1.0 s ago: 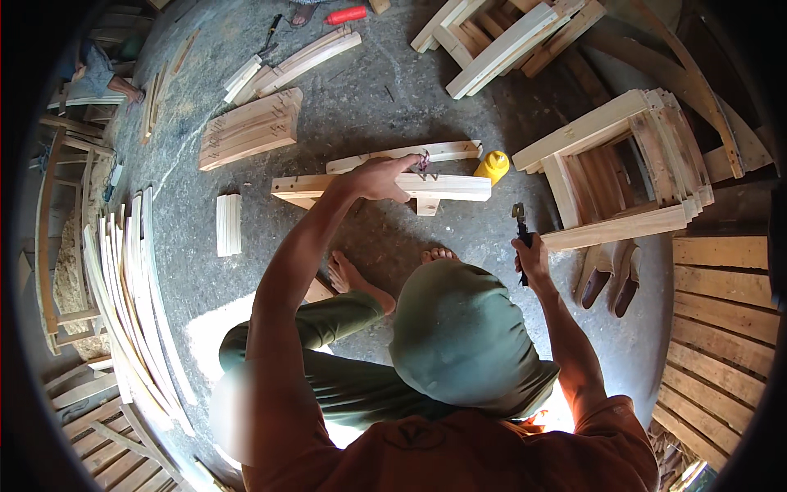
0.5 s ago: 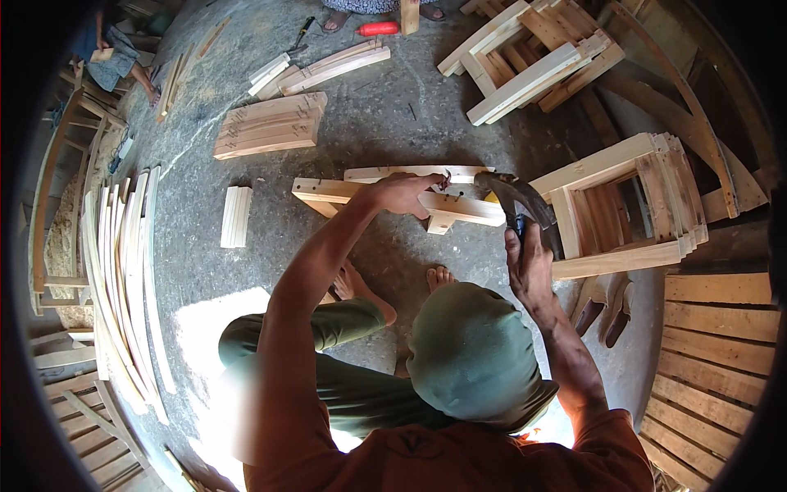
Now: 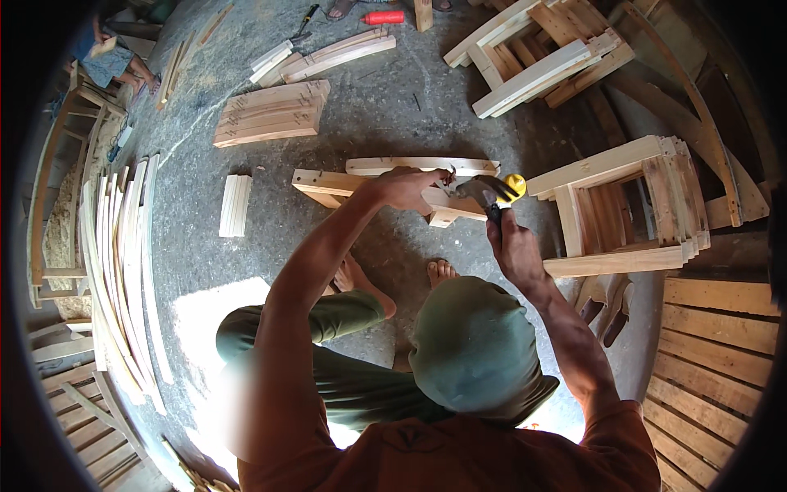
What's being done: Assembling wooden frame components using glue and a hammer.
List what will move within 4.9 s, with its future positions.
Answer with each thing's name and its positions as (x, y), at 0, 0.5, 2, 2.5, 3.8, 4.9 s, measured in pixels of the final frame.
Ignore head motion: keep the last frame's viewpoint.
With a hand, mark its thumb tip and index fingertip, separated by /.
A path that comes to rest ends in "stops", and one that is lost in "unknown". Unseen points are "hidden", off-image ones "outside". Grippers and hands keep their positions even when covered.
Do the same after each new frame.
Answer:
claw hammer with black handle: (492, 204) (519, 204) (508, 279) (508, 279) (510, 277) (495, 186)
wooden frame piece with two crosspieces: (393, 194) (397, 195) (386, 114) (394, 118) (402, 200) (393, 195)
left hand: (425, 213)/(445, 177) (425, 216)/(437, 176) (419, 106)/(397, 99) (405, 123)/(385, 117) (410, 215)/(417, 181) (415, 209)/(416, 179)
right hand: (490, 224)/(501, 211) (507, 220)/(518, 208) (458, 124)/(457, 122) (445, 134)/(448, 136) (493, 265)/(508, 251) (489, 203)/(501, 191)

